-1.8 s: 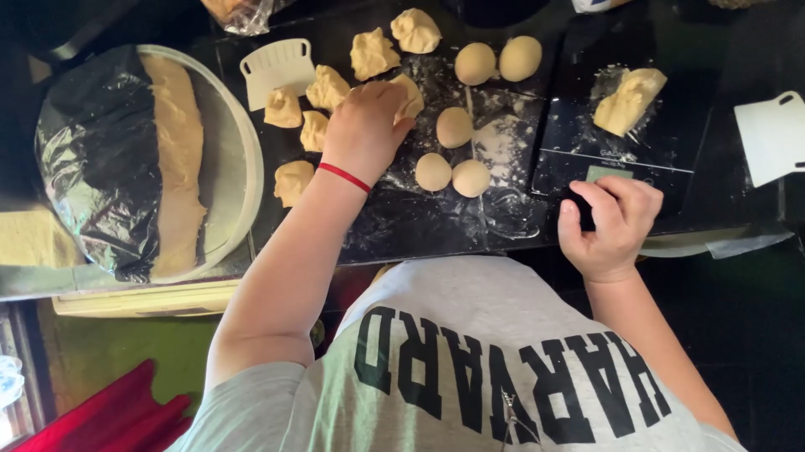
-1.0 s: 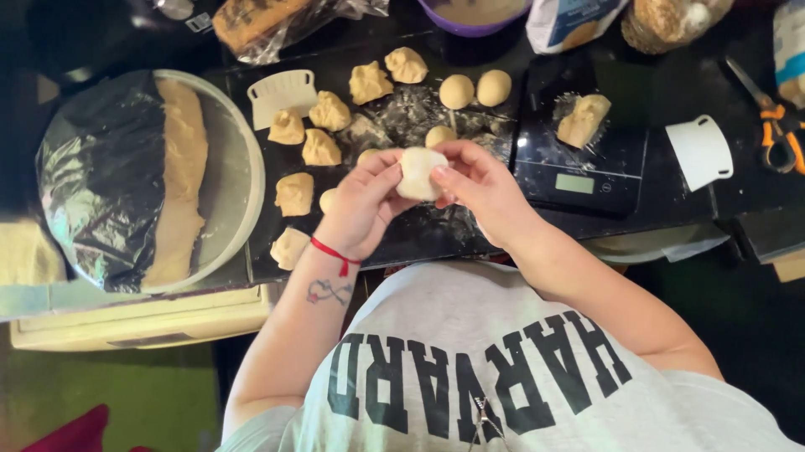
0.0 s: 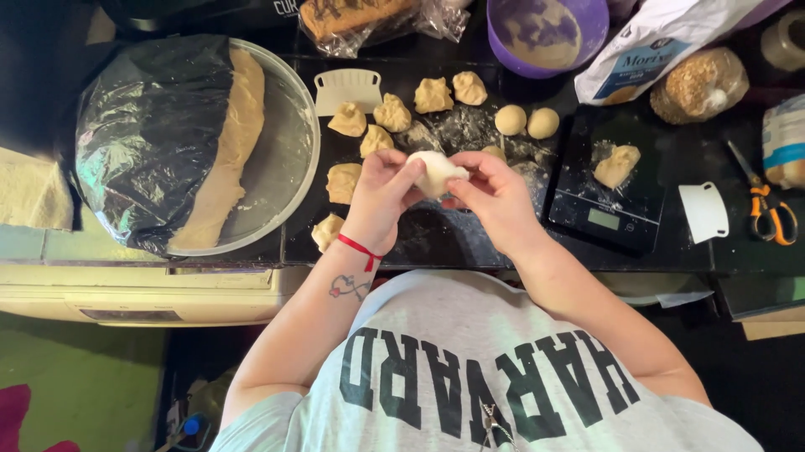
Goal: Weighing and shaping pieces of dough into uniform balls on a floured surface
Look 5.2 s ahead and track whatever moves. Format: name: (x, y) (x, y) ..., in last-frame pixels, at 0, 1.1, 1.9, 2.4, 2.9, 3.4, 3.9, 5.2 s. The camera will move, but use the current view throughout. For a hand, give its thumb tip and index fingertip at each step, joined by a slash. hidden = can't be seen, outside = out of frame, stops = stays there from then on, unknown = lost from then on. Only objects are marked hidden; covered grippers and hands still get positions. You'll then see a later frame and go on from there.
dough piece: (435, 173) (436, 187) (443, 190) (446, 202) (458, 197) (444, 195) (445, 210) (451, 231)
left hand: (422, 156)/(408, 157) (433, 177)/(440, 169) (458, 196)/(450, 177) (458, 199)/(461, 194) (460, 192)/(457, 185) (461, 202)/(450, 183) (459, 208)/(457, 202) (440, 199)/(470, 209)
right hand: (451, 182)/(451, 161) (435, 205)/(434, 167) (454, 202)/(459, 183) (458, 211)/(458, 198) (477, 191)/(468, 175) (459, 206)/(460, 188) (460, 218)/(459, 207) (465, 236)/(465, 222)

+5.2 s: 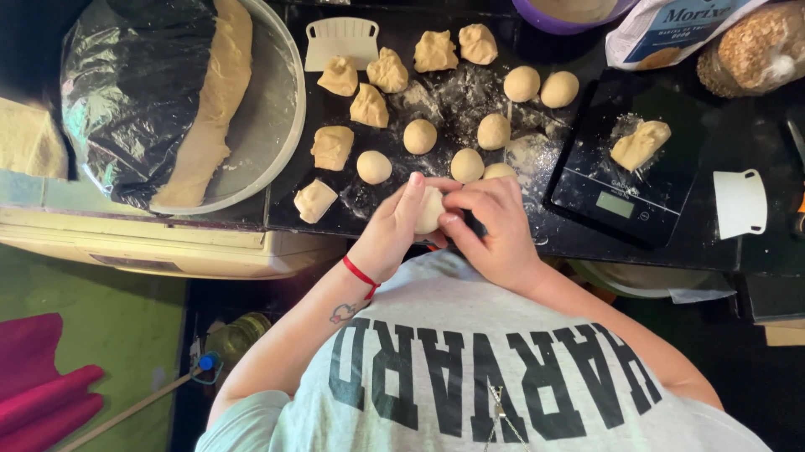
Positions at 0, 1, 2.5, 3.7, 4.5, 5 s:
dough piece: (429, 208) (409, 204) (450, 230) (687, 188) (658, 180) (642, 176)
dough piece: (640, 144) (640, 144) (640, 144) (639, 143) (523, 221) (523, 221)
left hand: (419, 173)/(455, 186) (390, 172)/(426, 181) (447, 255)/(461, 169) (628, 148)/(634, 138) (498, 227)/(481, 186) (476, 209)/(447, 156)
right hand: (442, 215)/(443, 201) (423, 219)/(420, 192) (466, 224)/(442, 211) (668, 201)/(705, 169) (625, 199)/(618, 175) (620, 182)/(631, 149)

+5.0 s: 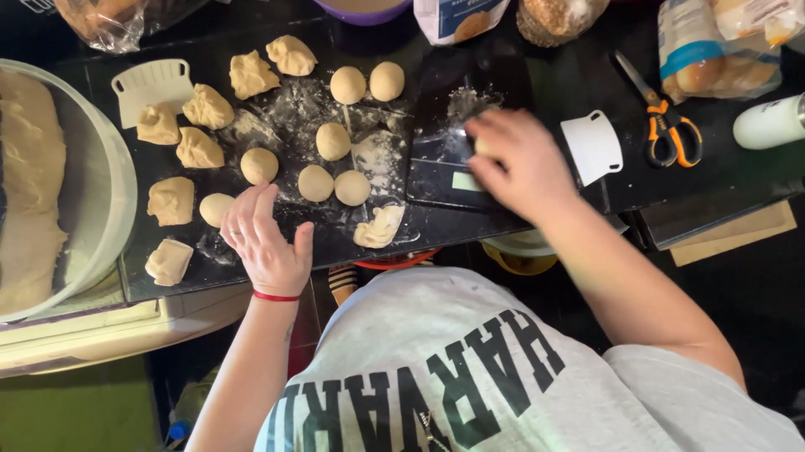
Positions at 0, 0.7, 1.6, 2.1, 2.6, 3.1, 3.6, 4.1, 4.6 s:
dough piece: (484, 151) hidden (486, 132) (481, 125) (477, 146) (486, 111) (489, 96) (487, 103) (480, 120)
left hand: (315, 233)/(275, 187) (309, 222)/(274, 189) (311, 224)/(278, 192) (312, 221)/(277, 193) (313, 219)/(277, 190) (303, 220)/(275, 196) (302, 215)/(274, 193) (303, 213)/(275, 192) (316, 218)/(281, 191)
right hand: (468, 161)/(466, 127) (398, 186)/(396, 159) (477, 150)/(473, 121) (476, 136)/(469, 101) (496, 155)/(492, 130) (493, 112)/(481, 88) (490, 92)/(477, 71) (477, 119)/(489, 80) (482, 149)/(473, 94)

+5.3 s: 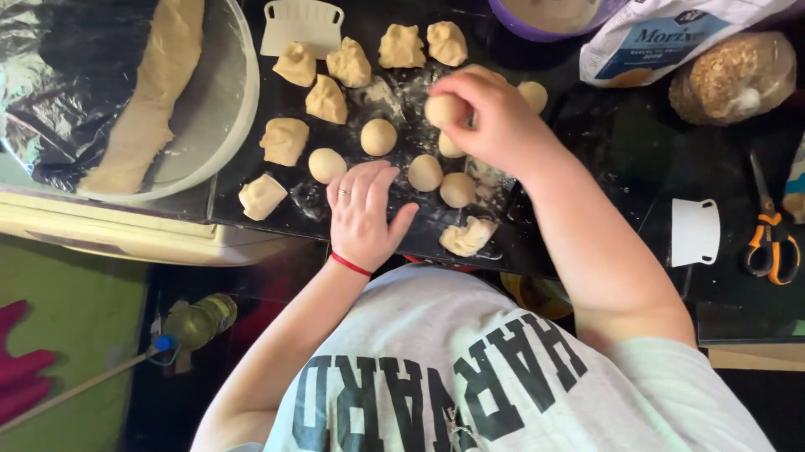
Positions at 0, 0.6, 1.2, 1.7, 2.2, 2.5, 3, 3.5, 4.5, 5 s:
dough piece: (444, 109) (423, 100) stops
dough piece: (468, 236) (468, 236) (466, 222) (413, 199) (375, 216) (367, 214) (375, 205) (388, 206) (384, 213) (391, 223)
left hand: (414, 204)/(394, 169) (396, 213)/(393, 171) (427, 216)/(420, 169) (410, 193)/(409, 183) (351, 192)/(385, 195) (378, 218)/(383, 199) (383, 209)/(392, 195) (388, 206)/(403, 192) (385, 202)/(403, 182) (390, 207)/(409, 191)
right hand: (444, 123)/(434, 96) (497, 197)/(492, 183) (480, 223)/(478, 216) (402, 233)/(426, 198) (381, 237)/(359, 216) (374, 231)/(375, 217) (379, 220)/(384, 206) (408, 205)/(404, 202) (376, 239)/(379, 208) (380, 244)/(379, 211)

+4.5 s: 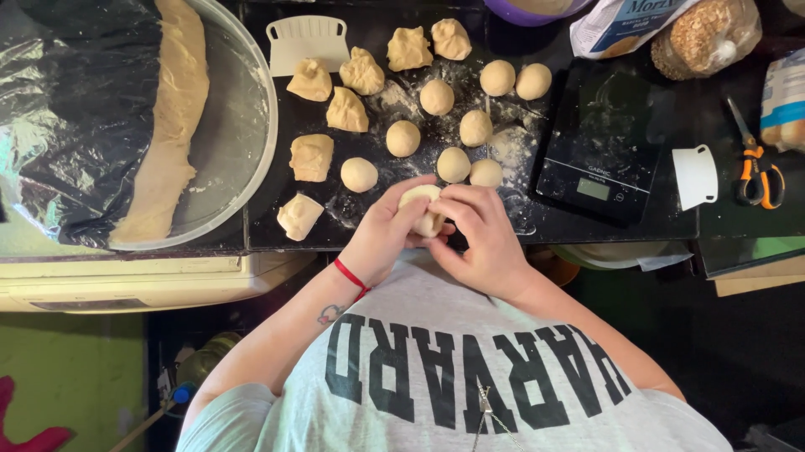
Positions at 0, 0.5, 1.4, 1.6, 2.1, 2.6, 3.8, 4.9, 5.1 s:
dough piece: (423, 208) (431, 218) (431, 218) (441, 220) (453, 233) (465, 234) (533, 224) (608, 160) (629, 138)
left hand: (426, 197)/(435, 176) (427, 202)/(441, 184) (429, 213)/(445, 196) (427, 202)/(448, 196) (456, 211)/(476, 205) (470, 201)/(486, 206) (555, 221)/(554, 147) (471, 202)/(432, 164) (476, 203)/(435, 162)
right hand: (426, 234)/(429, 202) (434, 238)/(431, 206) (431, 254)/(445, 215) (447, 236)/(450, 214) (460, 232)/(459, 213) (476, 231)/(480, 214) (534, 222)/(505, 211) (580, 175)/(587, 138) (622, 140)/(625, 116)

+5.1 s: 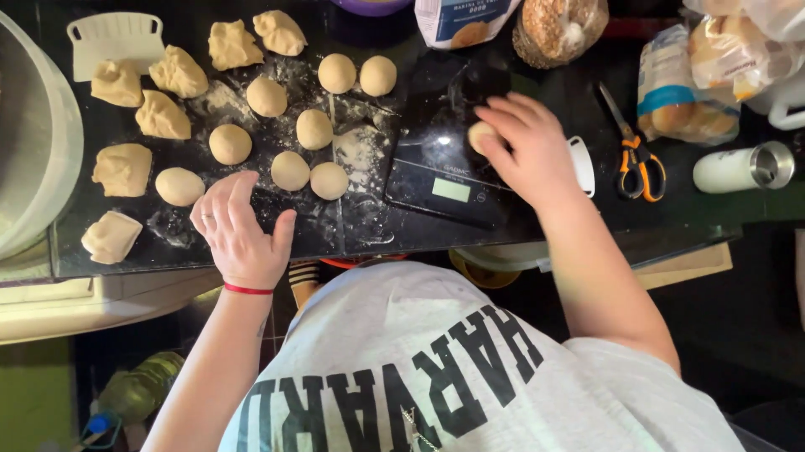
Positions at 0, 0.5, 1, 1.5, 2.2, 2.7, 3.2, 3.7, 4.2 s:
dough piece: (482, 137) (478, 133) hidden hidden (475, 181) (428, 153) (396, 160) (413, 184) (388, 192)
left hand: (298, 218)/(253, 174) (292, 213)/(256, 176) (305, 219)/(262, 177) (304, 217)/(263, 178) (305, 219)/(266, 180) (299, 220)/(257, 180) (293, 224)/(254, 182) (293, 237)/(268, 192) (160, 318)/(142, 268)
right hand: (479, 139)/(479, 113) (461, 137)/(462, 99) (437, 188)/(431, 157) (398, 211)/(390, 181) (489, 193)/(489, 159) (403, 161)/(409, 108) (364, 171)/(357, 129) (399, 206)/(407, 146) (387, 211)/(376, 179)

